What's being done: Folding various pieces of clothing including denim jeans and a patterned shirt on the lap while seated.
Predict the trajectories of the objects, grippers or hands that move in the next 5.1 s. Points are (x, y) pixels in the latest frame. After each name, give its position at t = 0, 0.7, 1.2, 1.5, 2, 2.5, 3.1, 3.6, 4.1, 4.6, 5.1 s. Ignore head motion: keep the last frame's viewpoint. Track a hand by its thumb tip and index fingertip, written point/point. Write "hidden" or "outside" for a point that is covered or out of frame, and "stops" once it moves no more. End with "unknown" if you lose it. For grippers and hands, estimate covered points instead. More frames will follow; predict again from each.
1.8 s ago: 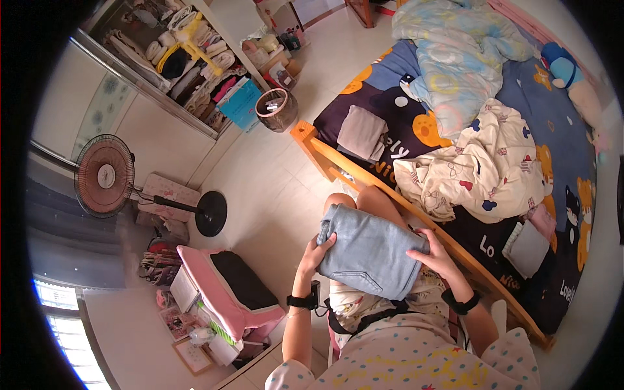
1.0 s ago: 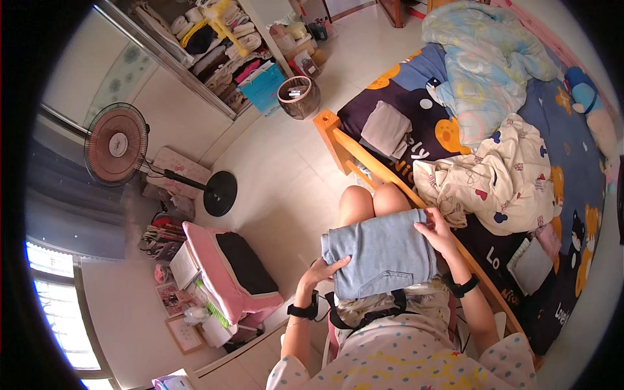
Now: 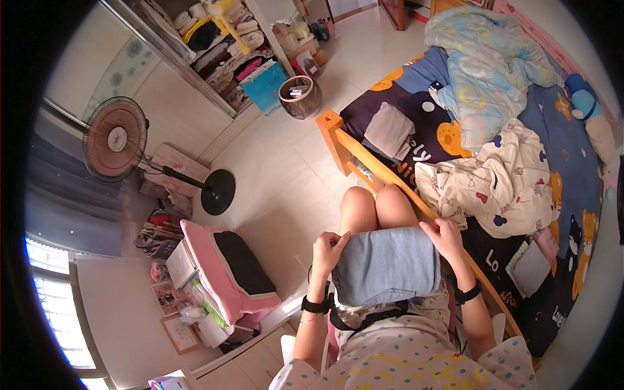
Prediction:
left hand: (348, 234)/(339, 241) (348, 237)/(337, 244) (345, 236)/(337, 242) (345, 236)/(339, 241) (338, 235)/(336, 240) (328, 231)/(331, 241) (338, 248)/(334, 252) (333, 244)/(331, 253) (334, 255)/(327, 259) (337, 267)/(328, 265) (338, 256)/(329, 251)
right hand: (422, 225)/(437, 236) (428, 226)/(436, 231) (420, 227)/(431, 233) (419, 227)/(430, 232) (425, 219)/(431, 222) (428, 219)/(434, 223) (427, 237)/(433, 234) (429, 242)/(436, 242) (444, 236)/(448, 239) (428, 255)/(435, 249) (424, 238)/(433, 235)

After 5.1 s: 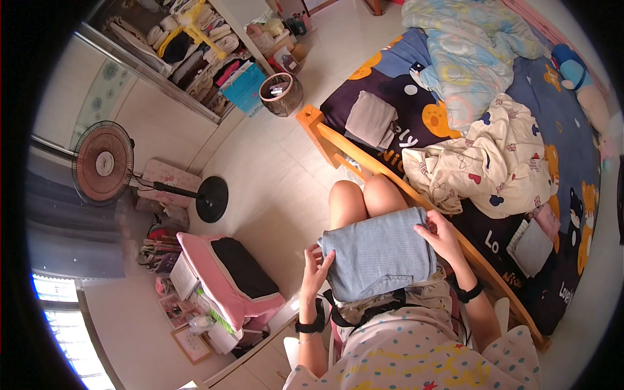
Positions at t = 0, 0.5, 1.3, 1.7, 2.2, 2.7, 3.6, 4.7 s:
folded light blue jeans: (377, 253) (378, 249) (380, 252) (388, 258) (394, 264) (400, 253) (458, 94) (411, 83)
left hand: (331, 253)/(323, 249) (331, 236)/(330, 237) (339, 244)/(340, 239) (351, 261)/(350, 236) (358, 271)/(360, 239) (374, 245)/(370, 222) (331, 221)/(337, 215) (334, 225)/(337, 218)
right hand: (417, 227)/(427, 223) (413, 219)/(425, 220) (412, 247)/(414, 229) (452, 247)/(422, 228) (412, 223)/(401, 217) (415, 262)/(421, 234) (472, 98)/(469, 100) (455, 129)/(451, 125)

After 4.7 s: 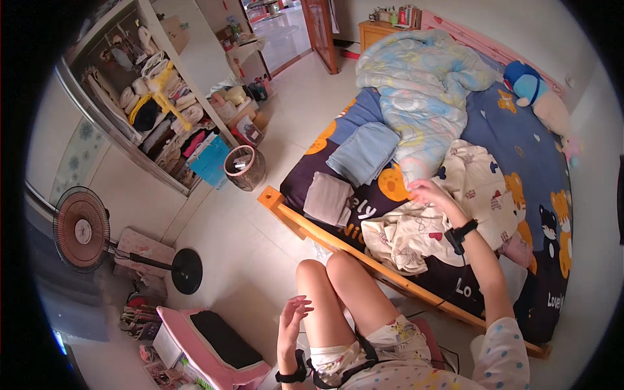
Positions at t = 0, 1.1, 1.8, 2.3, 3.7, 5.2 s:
cream cloth with red and blue mouse pattern: (444, 214) (468, 231) (434, 254) (411, 253) (413, 254) (415, 249)
left hand: (303, 306)/(306, 298) (390, 301)/(379, 263) (316, 291)/(317, 279) (303, 312)/(296, 295) (353, 308)/(351, 300) (324, 292)/(323, 283)
right hand: (412, 192)/(409, 189) (428, 242)/(418, 232) (400, 312)/(395, 299) (382, 333)/(371, 308) (377, 312)/(378, 299) (414, 254)/(409, 241)

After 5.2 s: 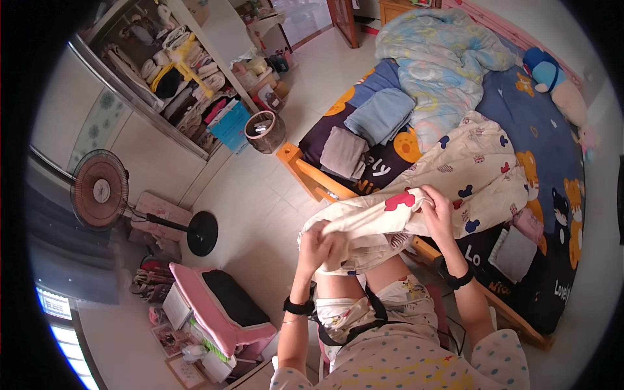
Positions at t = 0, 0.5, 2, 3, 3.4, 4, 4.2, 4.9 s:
cream cloth with red and blue mouse pattern: (424, 195) (420, 200) (420, 195) (419, 197) (419, 192) (410, 206) (411, 207) (419, 204)
left hand: (335, 236)/(334, 227) (381, 261)/(388, 248) (367, 222)/(363, 221) (394, 270)/(402, 251) (389, 249)/(395, 235) (315, 285)/(319, 277) (362, 287)/(362, 267) (344, 267)/(354, 259)
right hand: (424, 202)/(420, 189) (424, 202)/(423, 193) (418, 214)/(423, 188) (422, 189)/(415, 183) (424, 200)/(417, 198) (424, 205)/(417, 204) (419, 214)/(413, 213) (422, 225)/(418, 219)

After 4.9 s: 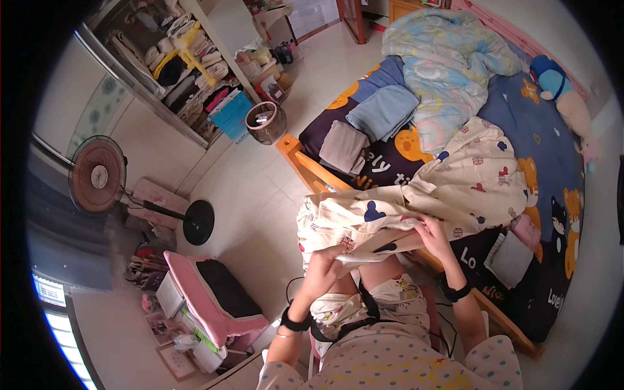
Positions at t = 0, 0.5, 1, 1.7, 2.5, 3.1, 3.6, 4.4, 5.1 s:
cream cloth with red and blue mouse pattern: (414, 203) (412, 208) (413, 214) (395, 230) (396, 227) (390, 220) (405, 219) (404, 201) (372, 215)
left hand: (336, 263)/(346, 256) (310, 303)/(322, 293) (363, 271)/(358, 229) (173, 263)/(176, 257) (256, 247)/(256, 240) (249, 206)/(251, 196) (355, 274)/(362, 255) (277, 240)/(269, 233) (171, 179)/(178, 180)
right hand: (417, 225)/(413, 218) (432, 214)/(427, 204) (379, 264)/(367, 256) (390, 251)/(400, 209) (443, 216)/(449, 188) (367, 318)/(366, 309) (378, 264)/(370, 254) (488, 201)/(486, 195) (488, 205)/(486, 204)

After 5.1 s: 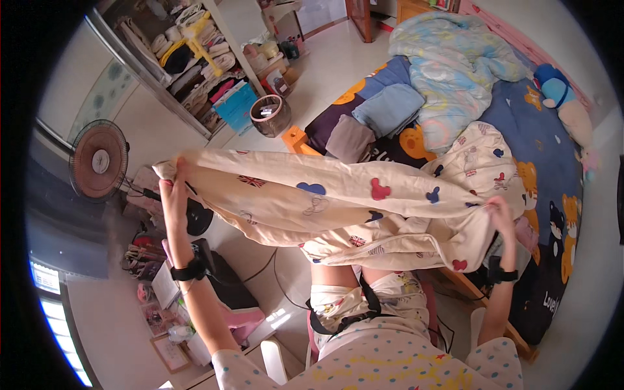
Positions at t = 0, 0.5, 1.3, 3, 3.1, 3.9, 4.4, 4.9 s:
cream cloth with red and blue mouse pattern: (380, 207) (396, 196) (404, 217) (406, 205) (406, 205) (432, 186) (402, 199) (398, 201)
left hand: (179, 162)/(185, 163) (100, 179)/(103, 170) (108, 244)/(111, 238) (299, 341)/(297, 326) (298, 339)/(296, 325) (289, 165)/(293, 153) (285, 248)/(281, 230) (314, 274)/(316, 261)
right hand: (490, 206)/(488, 204) (439, 208)/(452, 175) (452, 204)/(453, 201) (415, 215)/(423, 190) (411, 218)/(421, 193) (550, 166)/(552, 149) (424, 242)/(416, 227) (382, 264)/(364, 253)

